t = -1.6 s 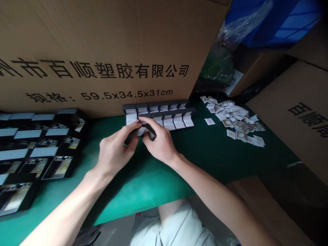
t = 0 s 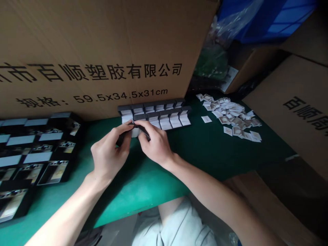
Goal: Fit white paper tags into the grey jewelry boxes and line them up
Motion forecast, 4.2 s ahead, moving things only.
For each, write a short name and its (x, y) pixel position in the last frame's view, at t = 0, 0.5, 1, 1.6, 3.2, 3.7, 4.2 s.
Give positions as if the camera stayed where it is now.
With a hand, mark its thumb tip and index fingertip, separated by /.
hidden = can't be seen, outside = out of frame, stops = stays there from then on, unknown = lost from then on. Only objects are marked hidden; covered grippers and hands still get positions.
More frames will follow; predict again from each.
grey jewelry box: (133, 133) (133, 132) (133, 132) (134, 131) (141, 136) (128, 127) (130, 128)
left hand: (128, 132)/(131, 127) (127, 134)/(128, 131) (127, 132)/(131, 127) (128, 134)/(130, 126) (133, 128)/(142, 128) (123, 125)/(136, 123) (125, 127)/(135, 124)
right hand: (143, 131)/(134, 124) (143, 131)/(133, 123) (143, 131)/(130, 123) (145, 131)/(132, 121) (151, 127)/(148, 115) unknown

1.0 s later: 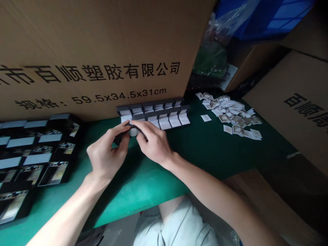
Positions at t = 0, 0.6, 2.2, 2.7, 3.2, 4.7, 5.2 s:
grey jewelry box: (131, 132) (132, 131) (139, 136) (127, 128) (129, 128) (118, 134) hidden
left hand: (126, 132)/(129, 127) (127, 134)/(128, 126) (131, 128)/(140, 128) (122, 126)/(134, 123) (123, 127)/(134, 125) (113, 119)/(126, 122) unknown
right hand: (142, 131)/(129, 123) (144, 131)/(130, 121) (149, 126)/(146, 115) unknown

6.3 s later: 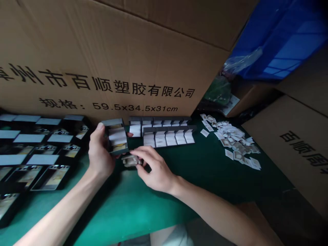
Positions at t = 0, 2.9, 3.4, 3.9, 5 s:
grey jewelry box: (116, 137) hidden (125, 138) hidden (142, 149)
bunch of white paper tags: (130, 161) (134, 171) (135, 169) (141, 156) (138, 158)
right hand: (138, 165)/(128, 153) (138, 174)/(136, 167) (137, 175)/(137, 167) (144, 164)/(140, 155) (144, 163)/(136, 159)

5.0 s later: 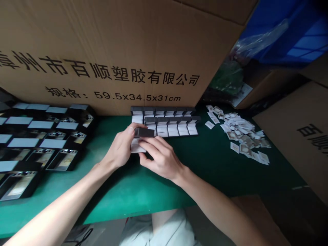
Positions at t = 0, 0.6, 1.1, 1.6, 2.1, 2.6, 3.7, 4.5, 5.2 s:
grey jewelry box: (142, 138) (136, 134) (136, 133) (138, 132) (142, 131) (145, 135) (148, 133) (148, 129) (141, 130)
bunch of white paper tags: (137, 146) (137, 142) (136, 142) (142, 142) (149, 138) (154, 141) (154, 143) (152, 137) (145, 137)
left hand: (133, 127)/(145, 130) (126, 126)/(138, 123) (123, 128)/(136, 123) (133, 137)/(134, 118) (141, 138)/(139, 117) (145, 141)/(146, 122) (147, 138)/(147, 123) (146, 136)/(147, 119) (142, 127)/(146, 131)
right hand: (143, 151)/(136, 147) (139, 148)/(143, 141) (140, 146)/(138, 142) (140, 145)/(140, 137) (142, 144)/(146, 134) (148, 144)/(149, 137) (148, 141)/(150, 142) (148, 141)/(148, 134) (151, 140)/(147, 138)

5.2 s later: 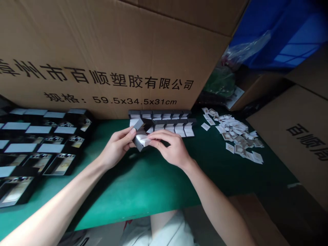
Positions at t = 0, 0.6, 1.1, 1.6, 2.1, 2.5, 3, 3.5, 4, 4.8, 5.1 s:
grey jewelry box: (139, 133) (143, 132) (142, 130) (144, 130) (145, 135) (141, 137) (142, 135) (144, 136) (132, 133) (123, 129) (128, 129)
bunch of white paper tags: (143, 140) (142, 137) (143, 136) (145, 138) (146, 143) (144, 145) (143, 144) (146, 143) (137, 140) (129, 135) (130, 134)
single white paper tag: (206, 126) (206, 126) (206, 126) (206, 126) (206, 126) (206, 126) (206, 126) (206, 126) (206, 126) (205, 124) (208, 117)
left hand: (139, 130)/(144, 134) (146, 142)/(142, 122) (144, 143)/(140, 114) (140, 134)/(140, 119) (142, 139)/(144, 134) (143, 140)/(145, 134) (144, 138)/(145, 132) (148, 144)/(148, 138) (142, 135)/(140, 138) (132, 127)/(138, 126) (131, 128)/(136, 122)
right hand: (149, 143)/(145, 141) (148, 144)/(146, 142) (151, 134)/(153, 134) (150, 136)/(152, 133) (149, 138)/(152, 138) (147, 140)/(147, 133) (147, 141)/(144, 133) (150, 139)/(147, 133) (178, 129)/(171, 124) (204, 125)/(203, 121) (207, 119)/(209, 114)

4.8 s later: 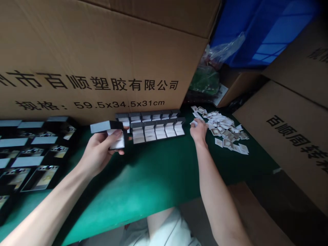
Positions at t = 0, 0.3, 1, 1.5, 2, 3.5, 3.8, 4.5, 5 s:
grey jewelry box: (110, 135) (116, 134) (133, 140) (136, 140) (136, 140) (137, 146) (135, 151) (135, 150) (134, 144)
bunch of white paper tags: (117, 140) (118, 139) (133, 144) (136, 146) (136, 145) (138, 152) (135, 156) (134, 157) (134, 150)
single white paper tag: (194, 123) (196, 116) (142, 136) (141, 136) (145, 134) (137, 138) (136, 140) (137, 140) (134, 136)
left hand: (120, 132)/(126, 131) (118, 133)/(124, 126) (129, 138)/(130, 132) (132, 139)/(132, 133) (133, 138)/(133, 133) (134, 142)/(133, 136) (135, 143)/(134, 140) (136, 143)/(137, 141) (135, 140)/(134, 137)
right hand: (194, 124)/(193, 120) (195, 118)/(197, 112) (148, 138)/(141, 132) (151, 137)/(144, 127) (152, 135)/(147, 131) (146, 140)/(141, 138) (143, 141)/(142, 140) (143, 141)/(140, 132) (144, 141)/(141, 136)

